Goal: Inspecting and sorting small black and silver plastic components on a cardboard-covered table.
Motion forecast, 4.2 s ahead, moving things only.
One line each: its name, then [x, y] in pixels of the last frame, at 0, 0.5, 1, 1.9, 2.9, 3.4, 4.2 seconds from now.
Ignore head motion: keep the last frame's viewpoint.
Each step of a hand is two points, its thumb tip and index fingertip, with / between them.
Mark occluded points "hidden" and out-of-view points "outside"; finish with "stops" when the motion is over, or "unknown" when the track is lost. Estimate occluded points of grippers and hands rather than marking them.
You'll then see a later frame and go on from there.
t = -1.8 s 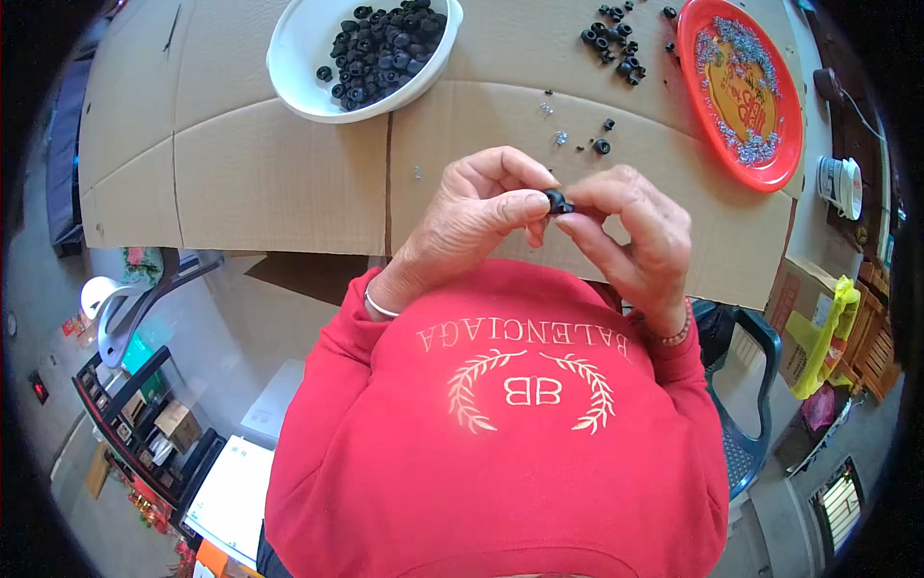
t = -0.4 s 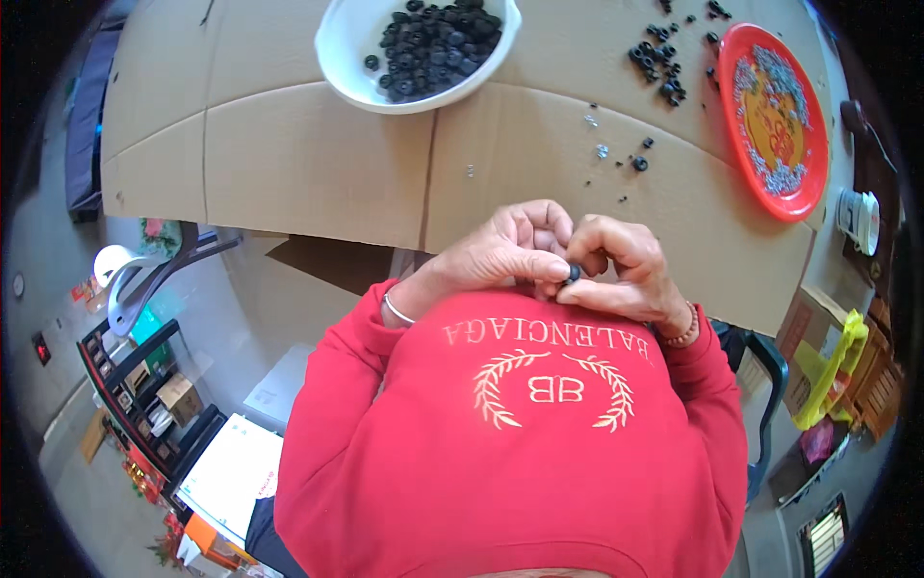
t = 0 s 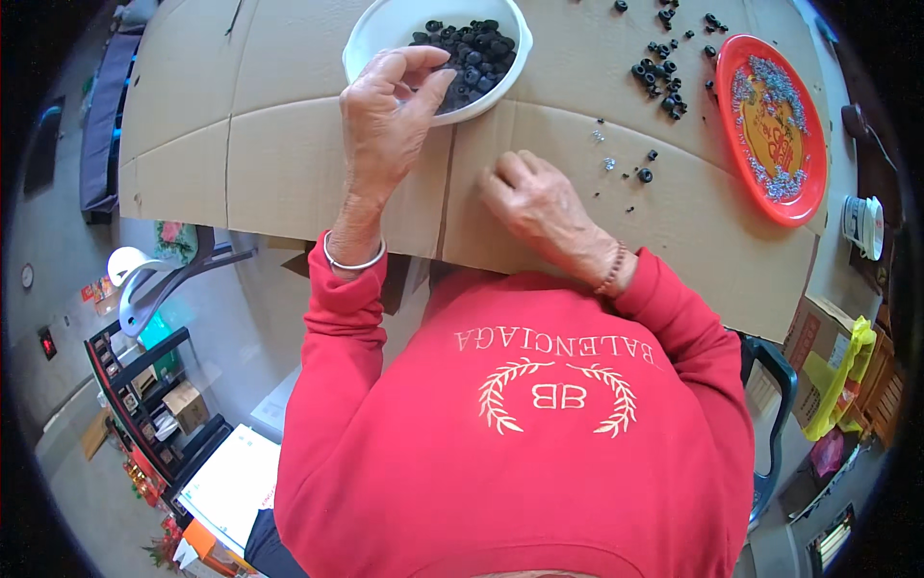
round black plastic cap: [644, 175] [644, 175] [626, 158] [595, 203] [588, 207] [589, 200] [595, 214]
small black plastic plug: [653, 155] [653, 155] [653, 155] [653, 155] [646, 152] [631, 186] [629, 211]
tiny silver spring: [539, 184] [608, 191] [664, 201] [620, 217] hidden hidden hidden
left hand: [444, 77]/[437, 63] [609, 182]/[610, 162] [612, 166]/[620, 147] [574, 195]/[586, 183] [570, 202]/[587, 186] [573, 191]/[588, 183] [576, 201]/[592, 195]
right hand: [498, 198]/[490, 182] [623, 224]/[629, 222] [646, 205]/[657, 205] [609, 221]/[616, 216] [652, 163]/[657, 153] [632, 192]/[625, 180] [636, 214]/[631, 198]

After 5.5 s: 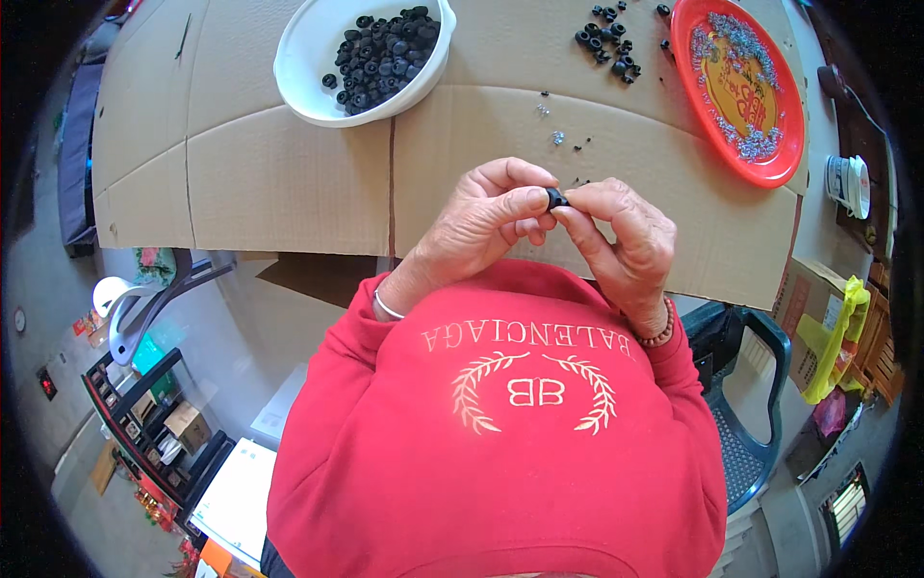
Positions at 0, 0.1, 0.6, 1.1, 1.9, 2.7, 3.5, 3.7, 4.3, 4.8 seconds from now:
round black plastic cap: [553, 198] [554, 200] [537, 210] [532, 242] hidden hidden hidden hidden hidden hidden
left hand: [533, 192]/[546, 178] [536, 191]/[546, 177] [527, 200]/[537, 174] [520, 239]/[528, 209] [410, 69]/[410, 52] [510, 149]/[508, 116] [559, 100]/[550, 85] [564, 98]/[557, 79] [507, 141]/[505, 122] [532, 126]/[534, 122]
right hand: [561, 210]/[571, 200] [561, 212]/[570, 201] [544, 229]/[538, 199] [531, 262]/[547, 243] [600, 76]/[617, 37] [626, 110]/[626, 89] [624, 109]/[627, 92] [624, 108]/[626, 91] [555, 151]/[559, 124] [561, 139]/[569, 127]

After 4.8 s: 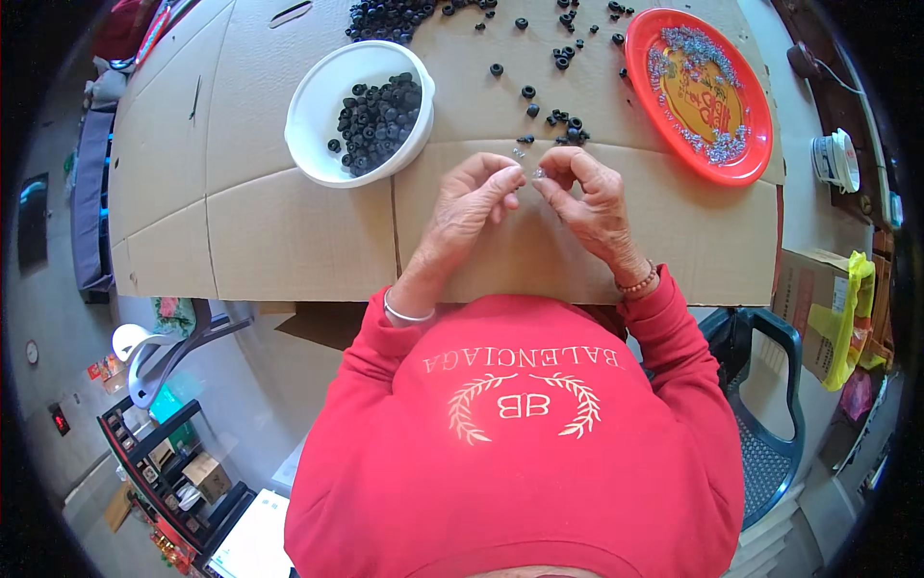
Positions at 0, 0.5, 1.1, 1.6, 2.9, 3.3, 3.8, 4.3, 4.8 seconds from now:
round black plastic cap: hidden hidden hidden hidden [486, 176] [488, 184] [507, 190] [505, 190] [518, 196]
left hand: [513, 171]/[515, 167] [530, 176]/[529, 174] [532, 177]/[528, 163] [527, 169]/[520, 161] [472, 182]/[482, 162] [476, 188]/[484, 168] [488, 194]/[503, 173] [485, 192]/[500, 173] [502, 196]/[510, 181]
right hand: [540, 179]/[546, 167] [540, 185]/[537, 172] [546, 168]/[541, 166] [538, 165]/[539, 157] [549, 219]/[545, 216] [548, 206]/[548, 201] [549, 202]/[550, 195] [539, 217]/[535, 206] [538, 200]/[536, 192]

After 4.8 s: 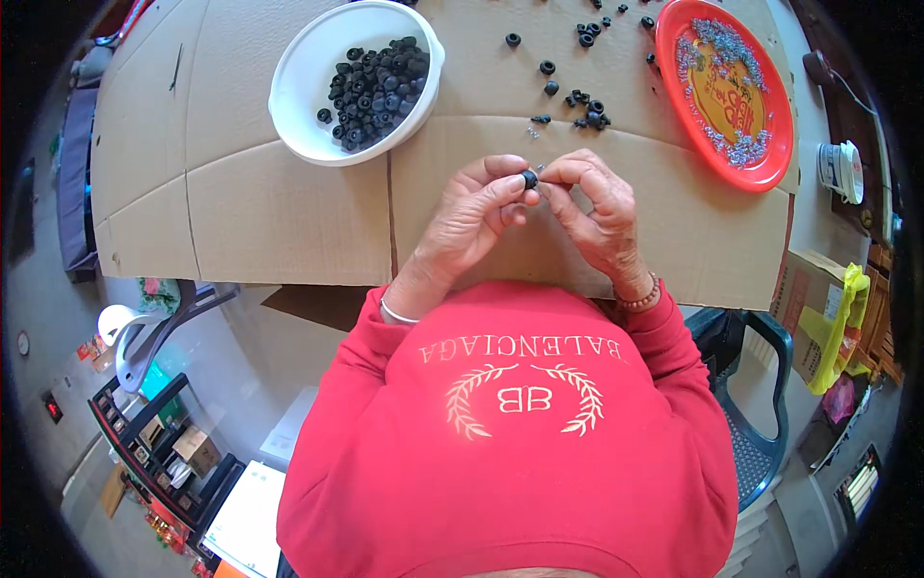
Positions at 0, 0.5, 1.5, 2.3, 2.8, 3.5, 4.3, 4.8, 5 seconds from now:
round black plastic cap: [528, 179] [529, 171] [506, 162] [507, 163] [533, 197] [547, 218] [537, 228] [539, 222] [540, 211]
small black plastic plug: hidden hidden hidden hidden [582, 166] [582, 166] [576, 172] [596, 175] [591, 196]
left hand: [510, 179]/[520, 162] [512, 176]/[519, 159] [499, 170]/[496, 152] [499, 172]/[500, 150] [512, 195]/[525, 181] [532, 217]/[545, 206] [522, 223]/[534, 210] [522, 218]/[535, 203] [521, 208]/[534, 194]
right hand: [550, 185]/[549, 178] [552, 180]/[553, 173] [545, 267]/[533, 255] [549, 166]/[547, 153] [561, 211]/[563, 200] [557, 233]/[566, 226] [582, 180]/[582, 162] [595, 185]/[597, 171] [594, 206]/[598, 184]

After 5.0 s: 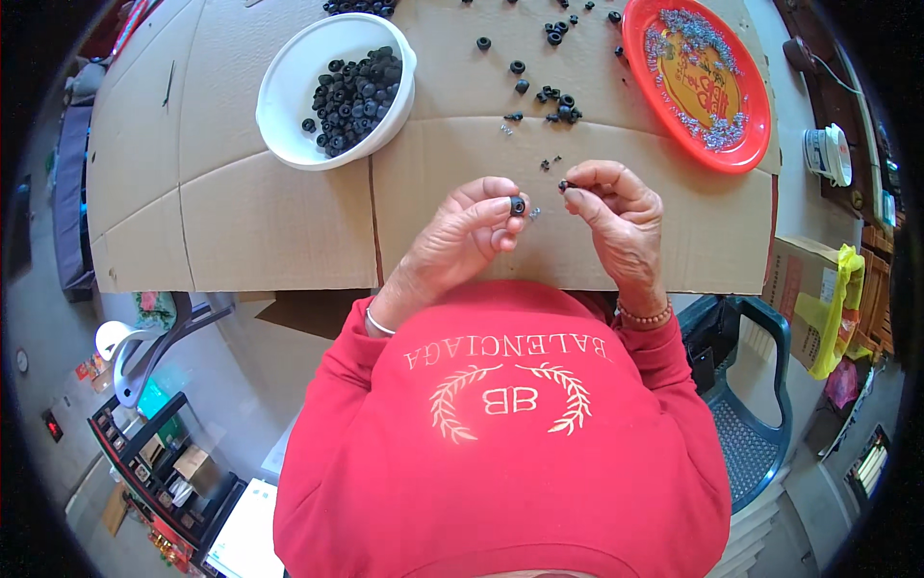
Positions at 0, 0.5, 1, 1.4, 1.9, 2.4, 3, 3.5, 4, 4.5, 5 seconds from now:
round black plastic cap: [517, 205] [524, 211] [527, 216] [526, 221] [528, 230] [530, 260] [406, 140] hidden hidden hidden hidden
round black plastic cap: [521, 87] [521, 87] [521, 87] [521, 87] [521, 87] [521, 87] [521, 87] [521, 87] [521, 87] [522, 87] [488, 143]
small black plastic plug: [564, 185] [544, 219] [537, 222] [534, 227] hidden hidden hidden hidden hidden hidden hidden
small black plastic plug: [514, 117] [514, 117] [514, 117] [514, 117] [514, 117] [514, 117] [514, 117] [540, 133] hidden hidden hidden
left hand: [498, 203]/[510, 188] [506, 208]/[516, 194] [507, 213]/[516, 199] [506, 216]/[517, 207] [512, 224]/[519, 195] [517, 254]/[516, 227] [405, 154]/[394, 131] [391, 112]/[381, 91] [501, 140]/[502, 119] [520, 98]/[508, 80] [472, 142]/[480, 126]
right hand: [570, 197]/[572, 175] [551, 225]/[560, 211] [541, 229]/[550, 217] [539, 233]/[543, 221] [537, 251]/[530, 210] [534, 279]/[530, 254] [546, 138]/[536, 114] [545, 140]/[544, 127] [559, 154]/[561, 144] stops

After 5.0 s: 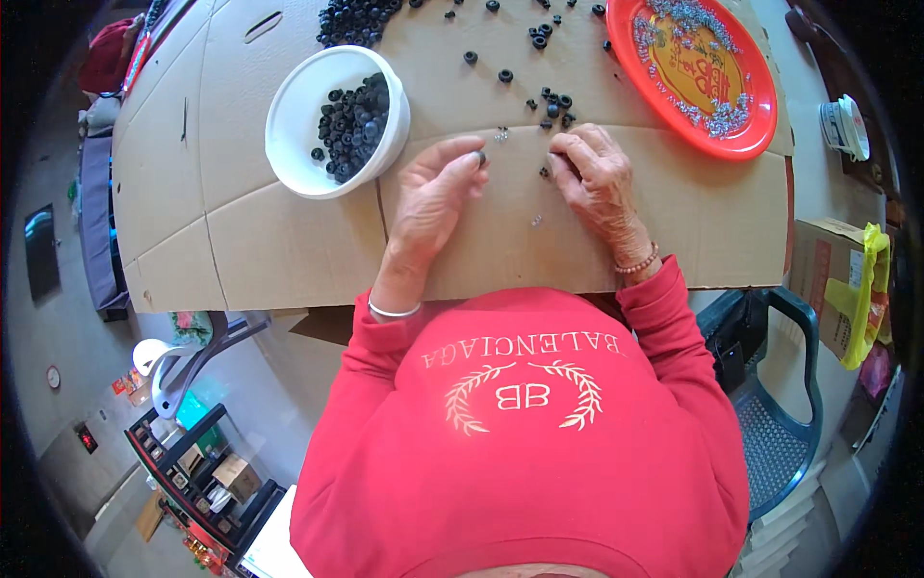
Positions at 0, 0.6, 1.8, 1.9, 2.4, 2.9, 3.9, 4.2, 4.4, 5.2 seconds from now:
round black plastic cap: [481, 158] [472, 170] [513, 265] [518, 276] [499, 220] [500, 213] [520, 240] [518, 243] [516, 243] [512, 248]
small black plastic plug: hidden [553, 157] [553, 157] [553, 157] [559, 153] [562, 160] [531, 246] [529, 247] stops
left hand: [469, 157]/[477, 139] [463, 174]/[468, 155] [503, 254]/[514, 249] [509, 269]/[519, 267] [488, 215]/[502, 198] [489, 208]/[501, 194] [503, 228]/[518, 215] [503, 230]/[517, 217] [503, 230]/[515, 219] [499, 238]/[511, 227]
right hand: [560, 154]/[559, 146] [549, 219]/[540, 207] [520, 273]/[538, 264] [523, 287]/[540, 275] [573, 155]/[567, 144] [567, 167]/[568, 156] [547, 244]/[555, 238] [543, 245]/[550, 240] [541, 246]/[546, 240] [538, 251]/[546, 246]

